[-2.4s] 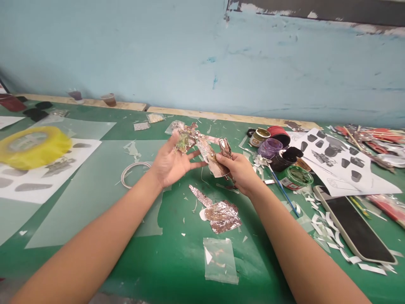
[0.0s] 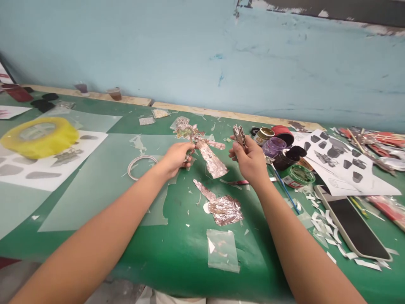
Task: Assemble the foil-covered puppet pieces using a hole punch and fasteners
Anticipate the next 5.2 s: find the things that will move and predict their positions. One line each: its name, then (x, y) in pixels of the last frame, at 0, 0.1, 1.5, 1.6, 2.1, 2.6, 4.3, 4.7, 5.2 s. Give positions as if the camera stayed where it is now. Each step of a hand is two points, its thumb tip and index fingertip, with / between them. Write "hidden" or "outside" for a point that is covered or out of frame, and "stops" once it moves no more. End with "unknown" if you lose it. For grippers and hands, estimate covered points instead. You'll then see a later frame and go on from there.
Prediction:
metal hole punch: (240, 137) (236, 136) (213, 157) (213, 157) (213, 156) (212, 157) (207, 165) (212, 154) (213, 155)
foil-covered puppet figure: (202, 147) (201, 145) (184, 135) (184, 135) (185, 137) (186, 136) (185, 139) (186, 140) (189, 140)
left hand: (196, 146)/(194, 150) (193, 146)/(192, 149) (196, 142)/(192, 148) (197, 143)/(193, 149) (200, 143)/(196, 147) (200, 142)/(196, 147) (195, 136)/(192, 141) (196, 142)/(191, 146) (203, 148)/(190, 153)
right hand: (233, 144)/(230, 143) (231, 144)/(228, 142) (218, 165)/(224, 172) (218, 166)/(223, 172) (215, 167)/(224, 172) (215, 167)/(224, 172) (212, 172)/(219, 178) (216, 159)/(219, 167) (217, 161)/(219, 167)

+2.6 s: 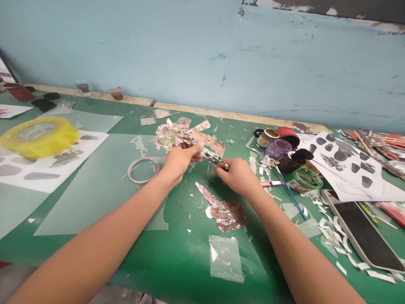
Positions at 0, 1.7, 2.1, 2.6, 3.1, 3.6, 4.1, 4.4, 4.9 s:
metal hole punch: (215, 159) (209, 167) (214, 155) (215, 157) (216, 157) (217, 159) (224, 153) (236, 143) (230, 143)
foil-covered puppet figure: (188, 137) (188, 139) (188, 141) (190, 141) (192, 142) (190, 141) (188, 137) (193, 142) (198, 148)
left hand: (202, 144)/(198, 149) (198, 138)/(194, 142) (199, 143)/(193, 147) (206, 149)/(192, 155) (209, 149)/(197, 155) (204, 153)/(187, 155) (203, 148)/(188, 150) (208, 151)/(195, 151) (215, 153)/(207, 147)
right hand: (218, 169)/(227, 175) (215, 174)/(222, 181) (219, 161)/(222, 169) (219, 163)/(222, 169) (222, 164)/(222, 168) (223, 163)/(224, 169) (229, 159)/(228, 162) (233, 149)/(236, 155) (219, 152)/(221, 156)

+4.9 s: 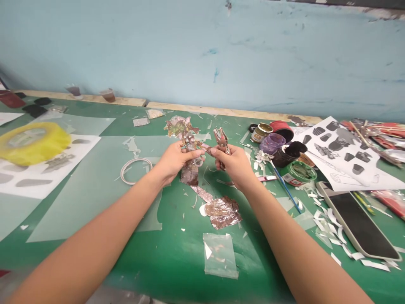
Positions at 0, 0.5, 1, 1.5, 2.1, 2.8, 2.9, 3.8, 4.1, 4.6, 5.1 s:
metal hole punch: (221, 140) (217, 141) (218, 146) (223, 142) (224, 144) (233, 136) (233, 136) (219, 145) (213, 152) (212, 154) (210, 155)
foil-covered puppet figure: (190, 147) (188, 143) (190, 151) (194, 154) (197, 159) (197, 165) stops
narrow foil puppet arm piece: (202, 194) (202, 194) (202, 194) (202, 194) (202, 194) (207, 194) (205, 192) (188, 146) (191, 145) (190, 147) (190, 149)
left hand: (206, 152)/(199, 146) (203, 151)/(197, 147) (194, 148)/(189, 144) (190, 154)/(189, 150) (192, 158)/(192, 155) (210, 193)/(209, 191) (209, 199)/(209, 195) (196, 146)/(193, 148) (196, 146)/(195, 145) (195, 149)/(194, 147) (197, 150)/(195, 149)
right hand: (210, 150)/(213, 154) (206, 151)/(211, 154) (211, 155)/(215, 160) (220, 151)/(224, 158) (223, 151)/(229, 158) (229, 143)/(230, 151) (228, 144)/(230, 151) (218, 153)/(222, 158) (214, 160)/(221, 164) (214, 161)/(218, 164) (213, 162)/(215, 164)

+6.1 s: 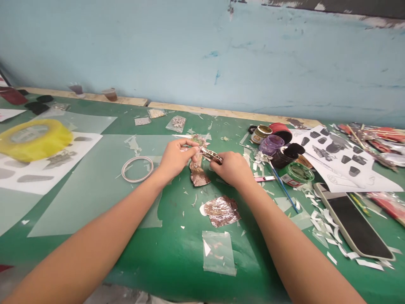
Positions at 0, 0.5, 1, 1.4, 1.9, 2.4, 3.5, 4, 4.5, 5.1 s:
metal hole punch: (211, 155) (211, 155) (211, 155) (211, 155) (209, 159) (211, 158) (212, 157) (217, 151) (247, 136) (263, 128)
narrow foil puppet arm piece: (192, 149) (192, 149) (192, 149) (193, 149) (190, 158) (193, 158) (194, 150) (195, 149) (191, 189) (191, 189)
left hand: (199, 148)/(198, 149) (200, 149)/(199, 149) (201, 149)/(199, 149) (200, 149)/(199, 149) (175, 125)/(176, 133) (172, 121)/(175, 128) (199, 154)/(194, 161) (198, 150)/(192, 157) (204, 176)/(199, 179) (201, 153)/(199, 158)
right hand: (215, 164)/(217, 169) (215, 163)/(217, 169) (215, 163)/(216, 169) (215, 162)/(217, 169) (215, 166)/(219, 173) (216, 166)/(221, 173) (216, 161)/(219, 165) (220, 155)/(224, 160) (244, 143)/(245, 145) (257, 136)/(258, 143)

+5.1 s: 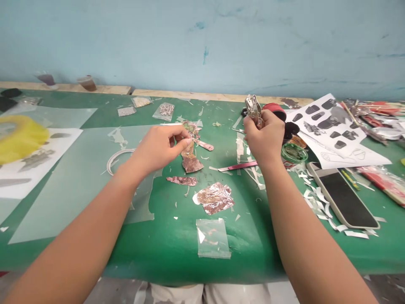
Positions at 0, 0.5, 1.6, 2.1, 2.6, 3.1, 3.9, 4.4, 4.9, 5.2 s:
metal hole punch: (254, 110) (255, 111) (279, 103) (280, 104) (273, 106) (257, 110) (250, 113) stops
foil-covered puppet figure: (190, 150) (187, 148) (167, 132) (153, 128) (173, 130) (178, 139) stops
wide foil puppet piece: (215, 198) (215, 198) (215, 198) (215, 198) (215, 198) (215, 198) (220, 197) (220, 189) (224, 204) (225, 207)
left hand: (189, 141)/(187, 147) (176, 142)/(173, 141) (147, 112)/(143, 111) (130, 109)/(126, 104) (149, 120)/(146, 117) (218, 213)/(218, 189) (206, 191)/(206, 184) (208, 178)/(210, 171) (218, 189)/(222, 187) (219, 199)/(224, 192)
right hand: (247, 119)/(249, 127) (250, 119)/(249, 123) (270, 110)/(265, 116) (268, 112)/(270, 121) (264, 115)/(262, 121) (251, 119)/(252, 123) (245, 123)/(247, 126) stops

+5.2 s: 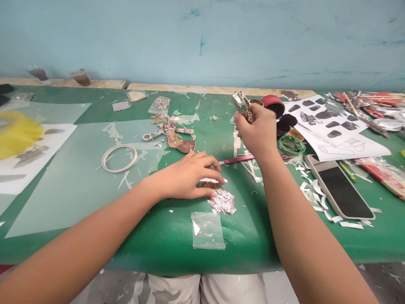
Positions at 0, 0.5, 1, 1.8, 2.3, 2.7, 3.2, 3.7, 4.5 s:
metal hole punch: (242, 106) (240, 107) (231, 115) (209, 134) (208, 136) (204, 137) (201, 141) stops
narrow white-backed foil arm piece: (212, 181) (208, 177) (194, 169) (180, 130) (177, 130) (177, 134) stops
left hand: (214, 192)/(219, 186) (200, 175)/(198, 172) (194, 157)/(199, 165) (189, 136)/(185, 132) (185, 129)/(182, 130) (185, 132)/(184, 133) (186, 135)/(185, 137) (185, 132)/(185, 134) (186, 132)/(185, 135)
right hand: (238, 115)/(241, 118) (236, 117)/(241, 121) (227, 123)/(232, 131) (210, 141)/(215, 147) (212, 143)/(213, 148) (208, 143)/(211, 148) (207, 146)/(210, 151) (206, 148)/(211, 155) (206, 148)/(209, 155)

